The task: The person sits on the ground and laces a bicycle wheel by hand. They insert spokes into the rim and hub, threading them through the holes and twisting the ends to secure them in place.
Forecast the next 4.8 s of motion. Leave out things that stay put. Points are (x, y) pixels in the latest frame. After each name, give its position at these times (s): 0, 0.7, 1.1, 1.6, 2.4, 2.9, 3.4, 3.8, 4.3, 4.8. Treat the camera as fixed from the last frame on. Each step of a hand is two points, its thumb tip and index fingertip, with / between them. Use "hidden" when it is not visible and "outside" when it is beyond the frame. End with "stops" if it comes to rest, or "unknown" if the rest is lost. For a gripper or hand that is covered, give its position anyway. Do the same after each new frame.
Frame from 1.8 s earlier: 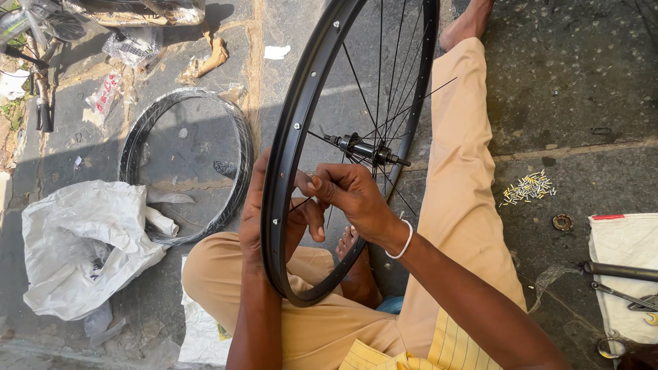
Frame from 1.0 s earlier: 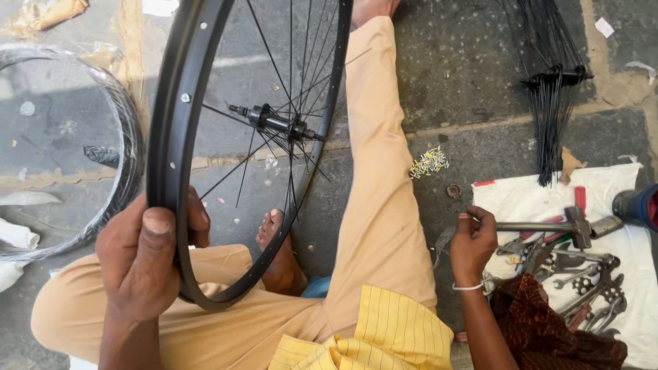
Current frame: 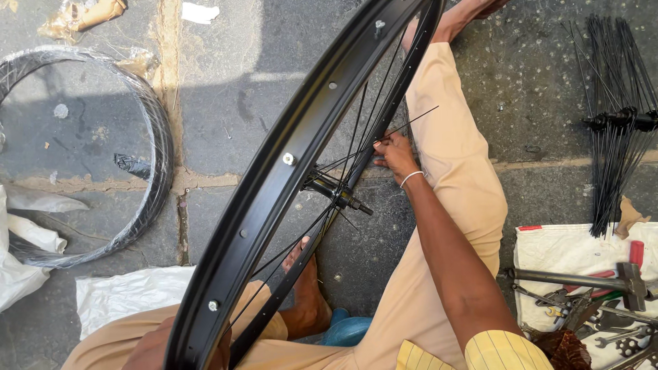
black bicycle wheel with hub and spokes: (329, 188) (307, 191) (314, 190) (328, 198) (328, 196) (314, 189) (340, 196) (349, 228) (357, 223) (359, 227)
small round metal spoke key: (499, 240) (499, 240) (499, 240) (499, 240) (499, 240) (499, 240) (486, 230) (521, 226) (273, 352) (277, 355)
left hand: (207, 351)/(210, 321) (150, 345)/(175, 357) outside/(198, 351) (194, 353)/(207, 333) (181, 356)/(212, 317) (162, 359)/(215, 331) (182, 325)/(219, 307) (204, 354)/(241, 291) (220, 337)/(238, 287) (219, 345)/(227, 284)
right hand: (376, 143)/(377, 139) (359, 174)/(359, 168) (374, 142)/(379, 132) (396, 119)/(400, 112) (418, 89)/(418, 72) (466, 79)/(479, 51) (473, 226)/(492, 212) (522, 204)/(514, 201) (256, 350)/(274, 332) (264, 332)/(276, 301)

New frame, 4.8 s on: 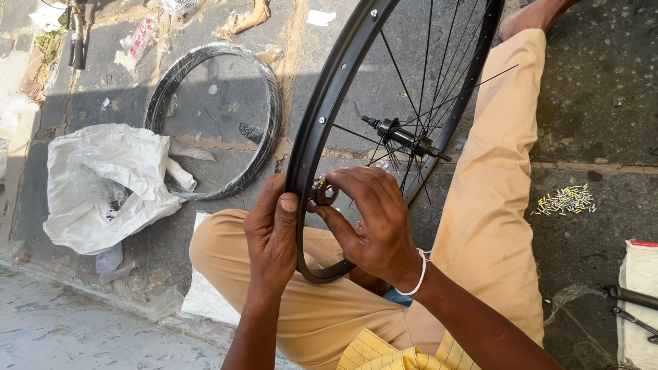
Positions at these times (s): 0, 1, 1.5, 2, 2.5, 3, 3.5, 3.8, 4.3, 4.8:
black bicycle wheel with hub and spokes: (405, 139) (411, 138) (407, 139) (411, 137) (381, 146) (396, 153) (410, 136) (404, 124) (421, 101) (418, 101)
small round metal spoke key: (323, 191) (322, 194) (325, 194) (328, 198) (567, 159) (575, 272) stops
left hand: (288, 196)/(301, 170) (297, 195)/(309, 188) (304, 193)/(314, 190) (302, 189)/(307, 173) (299, 166)/(336, 179) (349, 120)/(384, 122) (342, 125)/(375, 136) (367, 175)/(349, 133) (391, 196)/(372, 155) (390, 201)/(375, 156)
right hand: (319, 211)/(331, 178) (321, 205)/(326, 179) (321, 204)/(336, 193) (318, 212)/(331, 193) (552, 158)/(576, 161) (510, 191)/(512, 186) (347, 21)/(336, 19) (393, 150)/(411, 136) (427, 130)/(437, 134) (444, 128)/(449, 134)

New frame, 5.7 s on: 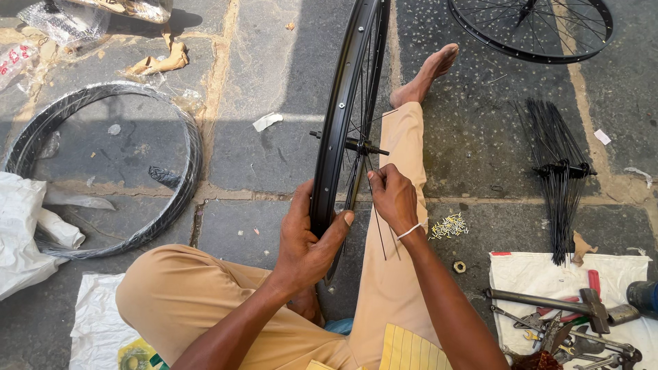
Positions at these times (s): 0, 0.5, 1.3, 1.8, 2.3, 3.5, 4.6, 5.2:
black bicycle wheel with hub and spokes: (352, 144) (355, 144) (354, 128) (331, 124) (313, 137) (305, 151) (345, 167) (345, 169)
left hand: (348, 215)/(330, 179) (355, 220)/(333, 188) (338, 195)/(319, 165) (319, 198)/(301, 188) (351, 201)/(333, 188) (298, 199)/(310, 211) (294, 230)/(294, 212) (281, 239)/(286, 216)
right hand: (371, 172)/(381, 178) (354, 172)/(361, 176) (379, 187)/(383, 170) (432, 238)/(431, 232) (457, 167)/(453, 163) (307, 180)/(300, 186) (315, 197)/(312, 217) (318, 197)/(315, 218)

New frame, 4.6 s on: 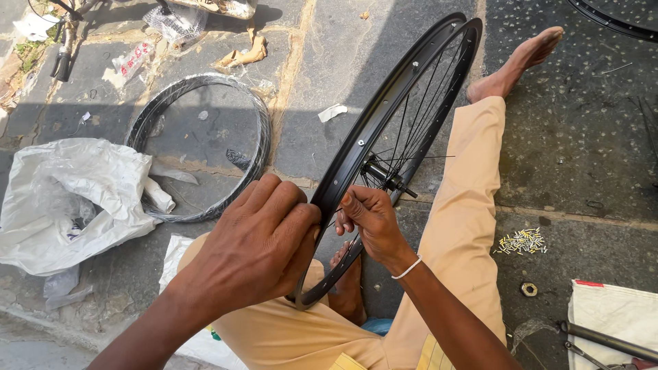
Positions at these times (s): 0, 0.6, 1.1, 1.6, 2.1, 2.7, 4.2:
black bicycle wheel with hub and spokes: (382, 173) (381, 174) (363, 179) (351, 182) (355, 176) (376, 163) (363, 135)
small silver spoke nipple: hidden hidden (324, 218) (324, 212) (317, 203) (326, 188) hidden
left hand: (313, 232)/(315, 215) (301, 239)/(307, 218) (303, 216)/(327, 178) (301, 214)/(318, 175) (302, 201)/(316, 166) (266, 168)/(264, 147) (410, 200)/(395, 173)
right hand: (350, 198)/(346, 216) (353, 198)/(348, 218) (354, 200)/(336, 208) (353, 190)/(336, 203) (344, 197)/(327, 204) (471, 201)/(471, 189) (418, 175)/(412, 155)

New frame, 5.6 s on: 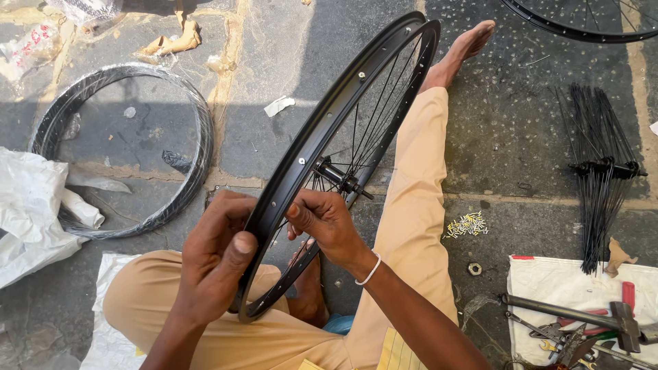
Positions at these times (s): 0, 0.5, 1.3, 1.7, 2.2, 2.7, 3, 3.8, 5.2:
black bicycle wheel with hub and spokes: (337, 177) (353, 175) (369, 170) (365, 168) (357, 176) (339, 163) (347, 160) (358, 173) (354, 144)
small silver spoke nipple: (301, 160) (340, 155) (308, 142) (308, 137) hidden hidden hidden hidden hidden
small silver spoke nipple: hidden (288, 240) (272, 230) (271, 227) (277, 222) (275, 175) (279, 157) hidden hidden
left hand: (246, 230)/(266, 216) (278, 221)/(291, 197) (283, 210)/(289, 162) (278, 217)/(282, 170) (329, 174)/(318, 167) (319, 180)/(309, 180) (312, 171)/(309, 164) (288, 117)/(306, 118) (342, 235)/(319, 192)
right hand: (296, 209)/(294, 226) (321, 204)/(305, 209) (312, 192)/(313, 217) (314, 196)/(313, 220) (281, 122)/(303, 106) (310, 73)/(316, 75) (324, 59)/(338, 71) (316, 101)/(327, 98) (347, 173)/(361, 169)

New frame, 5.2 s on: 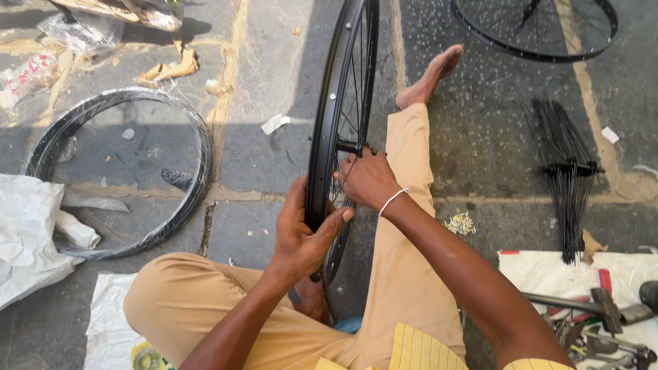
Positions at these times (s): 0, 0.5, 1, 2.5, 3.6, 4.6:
black bicycle wheel with hub and spokes: (347, 147) (348, 157) (347, 144) (336, 125) (287, 149) (355, 143)
left hand: (348, 213)/(327, 179) (346, 219)/(325, 179) (337, 177)/(317, 136) (338, 198)/(324, 167) (344, 198)/(329, 178) (282, 188)/(282, 165)
right hand: (339, 179)/(351, 175) (340, 190)/(346, 184) (327, 216)/(333, 213) (433, 248)/(434, 239) (322, 171)/(311, 141) (297, 191)/(273, 189)

